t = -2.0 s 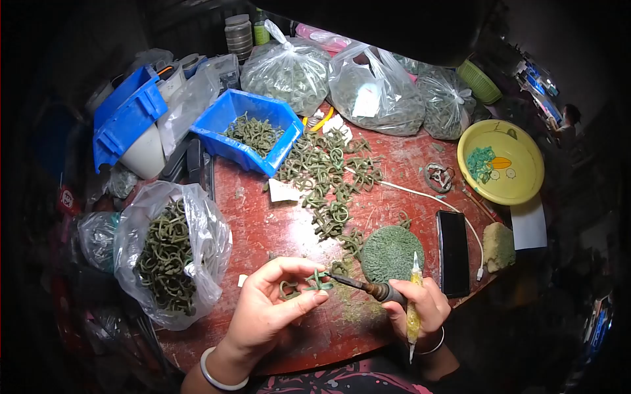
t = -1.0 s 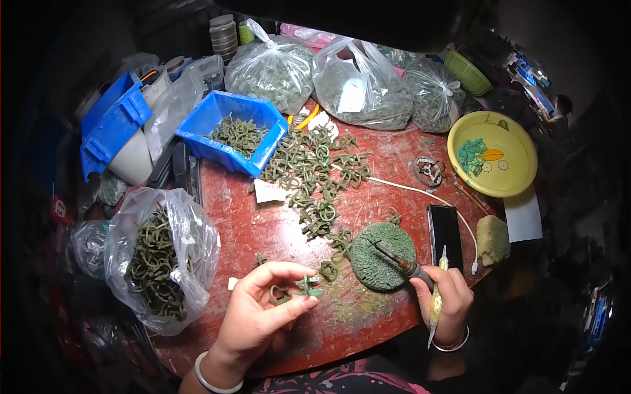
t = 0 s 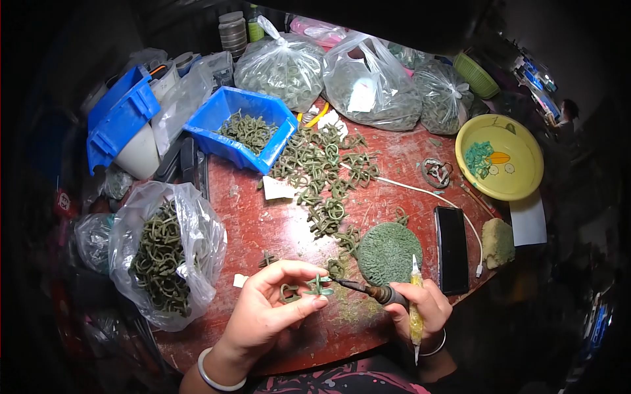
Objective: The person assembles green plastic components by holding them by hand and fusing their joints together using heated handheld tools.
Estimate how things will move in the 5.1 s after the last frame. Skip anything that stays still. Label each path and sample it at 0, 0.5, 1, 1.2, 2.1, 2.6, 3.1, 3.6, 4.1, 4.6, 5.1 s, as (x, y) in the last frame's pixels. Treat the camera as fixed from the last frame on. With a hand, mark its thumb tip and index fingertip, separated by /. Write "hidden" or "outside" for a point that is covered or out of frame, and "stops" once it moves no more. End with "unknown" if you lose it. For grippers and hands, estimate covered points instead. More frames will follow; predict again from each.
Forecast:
soldering iron: (378, 293) (380, 292) (442, 240) (457, 237) (429, 266) (380, 284) (384, 286) (385, 286) (417, 262) (456, 186) (458, 196)
yellow double-ended carving tool: (416, 309) (417, 309) (468, 276) (482, 273) (454, 291) (418, 301) (421, 302) (421, 302) (447, 288) (467, 213) (363, 273)
bright green plastic ring piece: (318, 287) (318, 286) (317, 287) (317, 287) (318, 284) (312, 282) (314, 293) (316, 295) (336, 308) (349, 320) (346, 320)
left hand: (322, 302)/(319, 269) (322, 303)/(318, 271) (320, 306)/(320, 272) (317, 304)/(318, 269) (303, 291)/(310, 275) (289, 279)/(303, 279) (297, 283)/(308, 282) (297, 284)/(309, 282) (318, 305)/(327, 302) (341, 325)/(343, 317) (313, 288)/(314, 274)
right hand: (380, 306)/(397, 284) (381, 305)/(398, 284) (442, 254)/(457, 240) (455, 253)/(468, 241) (424, 276)/(441, 260) (383, 297)/(400, 274) (386, 300)/(403, 275) (384, 300)/(402, 275) (415, 276)/(433, 255) (459, 202)/(464, 189) (356, 265)/(354, 256)

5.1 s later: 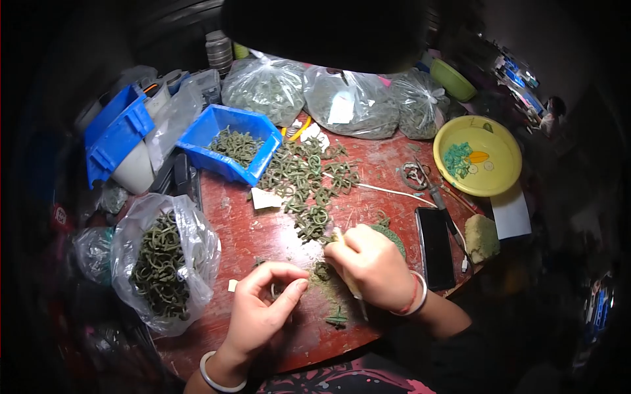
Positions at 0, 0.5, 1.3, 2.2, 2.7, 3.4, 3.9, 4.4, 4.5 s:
yellow double-ended carving tool: (348, 271) (379, 270) (374, 277) (369, 280) (372, 276) (380, 276) (371, 270) (366, 289) (368, 276)
olive green plastic ring pieces: (279, 290) (297, 286) (299, 282) (295, 277) (287, 282) (299, 279) (298, 293) (285, 282) (286, 283)
left hand: (302, 286)/(302, 273) (300, 298)/(308, 273) (297, 289)/(306, 265) (289, 288)/(292, 260) (299, 290)/(298, 266) (293, 286)/(305, 265) (289, 283)/(312, 279) (265, 267)/(299, 263) (267, 267)/(302, 263)
right hand: (341, 263)/(338, 255) (354, 278)/(328, 256) (333, 297)/(331, 283) (336, 290)/(332, 270) (327, 280)/(328, 261) (342, 286)/(340, 268) (340, 283)/(332, 274) (327, 302)/(321, 280) (328, 284)/(326, 264)

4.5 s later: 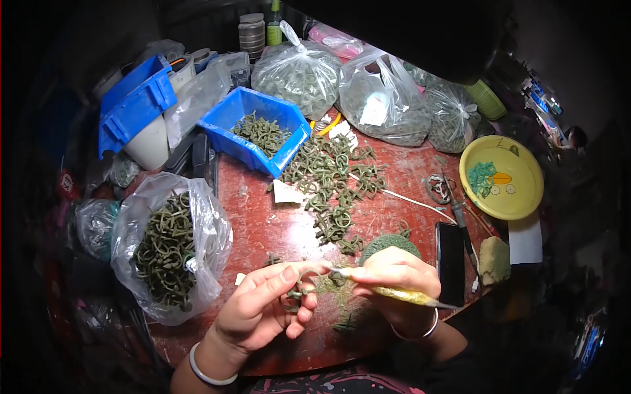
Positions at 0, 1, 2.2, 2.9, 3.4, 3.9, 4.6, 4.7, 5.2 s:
yellow double-ended carving tool: (393, 292) (397, 289) (387, 302) (385, 312) (385, 311) (384, 306) (391, 305) (386, 303) (387, 310)
olive green plastic ring pieces: (304, 288) (308, 287) (307, 281) (306, 273) (306, 273) (303, 272) (300, 277) (303, 277) (305, 275)
left hand: (286, 269)/(322, 268) (293, 270)/(326, 270) (298, 289)/(312, 258) (300, 285)/(312, 253) (301, 285)/(315, 257) (306, 287)/(312, 255) (305, 288)/(309, 264) (306, 290)/(312, 263) (300, 285)/(311, 258)
right hand: (349, 295)/(352, 274) (360, 301)/(360, 279) (350, 309)/(349, 286) (347, 311)/(354, 289) (348, 316)/(351, 290) (349, 310)/(348, 288) (352, 307)/(355, 282) (350, 307)/(352, 283) (348, 312)/(352, 289)

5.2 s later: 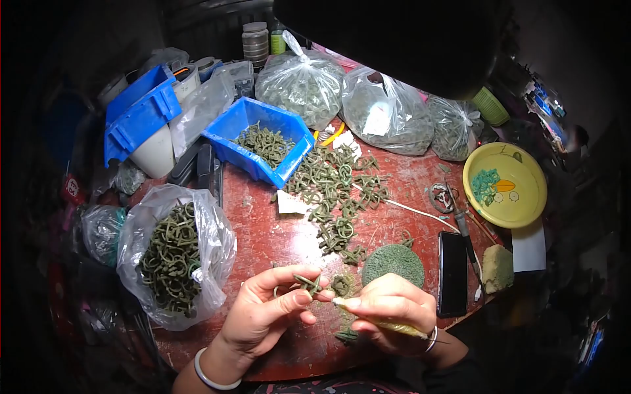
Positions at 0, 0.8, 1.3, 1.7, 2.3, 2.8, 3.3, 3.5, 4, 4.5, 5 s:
yellow double-ended carving tool: (385, 321) (389, 314) (399, 293) (398, 301) (398, 287) (391, 300) (390, 291) (389, 299) (396, 297) (399, 292) (402, 291)
olive green plastic ring pieces: (307, 286) (309, 286) (305, 287) (314, 292) (312, 308) (310, 300) (306, 300) (305, 300) (307, 303) (312, 317) (317, 321)
left hand: (301, 295)/(313, 269) (307, 299)/(315, 270) (313, 298)/(315, 266) (317, 301)/(329, 272) (311, 297)/(336, 281) (298, 286)/(326, 288) (290, 282)/(328, 285) (288, 281)/(330, 285) (294, 284)/(327, 289) (304, 299)/(332, 311) (311, 305)/(339, 317)
right hand: (348, 322)/(351, 301) (350, 323)/(352, 297) (362, 301)/(367, 277) (356, 300)/(363, 283) (365, 296)/(367, 281) (351, 305)/(350, 290) (357, 300)/(356, 284) (354, 313)/(353, 292) (357, 308)/(354, 292) (367, 308)/(361, 307) (367, 303)/(362, 296)

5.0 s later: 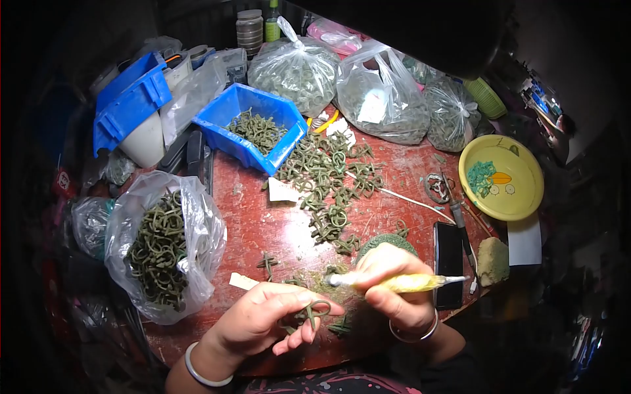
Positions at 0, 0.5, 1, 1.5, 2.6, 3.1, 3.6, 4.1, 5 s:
yellow double-ended carving tool: (399, 283) (380, 296) (381, 288) (374, 320) (397, 306) (393, 303) (387, 308) (385, 311) (391, 299)
olive green plastic ring pieces: (310, 313) (322, 297) (317, 293) (297, 284) (304, 288) (309, 288) stops
left hand: (303, 297)/(332, 309) (318, 308)/(325, 283) (311, 313)/(318, 285) (293, 293)/(297, 267) (308, 307)/(313, 265) stops
right hand: (362, 295)/(357, 287) (343, 286)/(345, 285) (352, 286)/(353, 262) (335, 316)/(331, 294) (356, 313)/(360, 274) (358, 308)/(353, 278) (352, 316)/(346, 289) (349, 313)/(345, 294) (350, 308)/(353, 284)

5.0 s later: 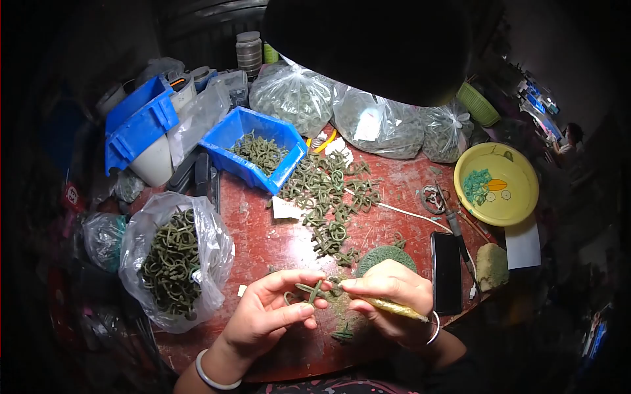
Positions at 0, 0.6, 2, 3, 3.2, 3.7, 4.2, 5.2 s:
yellow double-ended carving tool: (385, 303) (381, 306) (395, 302) (374, 299) (378, 296) (384, 317) (385, 313) (385, 331)
olive green plastic ring pieces: (311, 293) (300, 297) (313, 297) (302, 303) (300, 304) (294, 300) (294, 300) (296, 304)
olive green plastic ring piece: (336, 285) (336, 285) (336, 285) (334, 295) (333, 307) (321, 298) (320, 298) (324, 302)
left hand: (306, 311)/(316, 276) (315, 315)/(312, 279) (318, 315)/(323, 278) (292, 291)/(300, 292) (323, 312)/(330, 290) (315, 311)/(323, 285) (311, 309)/(322, 285) (323, 312)/(330, 290)
right hand: (348, 313)/(349, 290) (341, 311)/(341, 291) (361, 311)/(363, 284) (342, 294)/(338, 287) (345, 303)/(341, 296) (354, 325)/(352, 295) (354, 322)/(348, 297) (343, 340)/(340, 318)

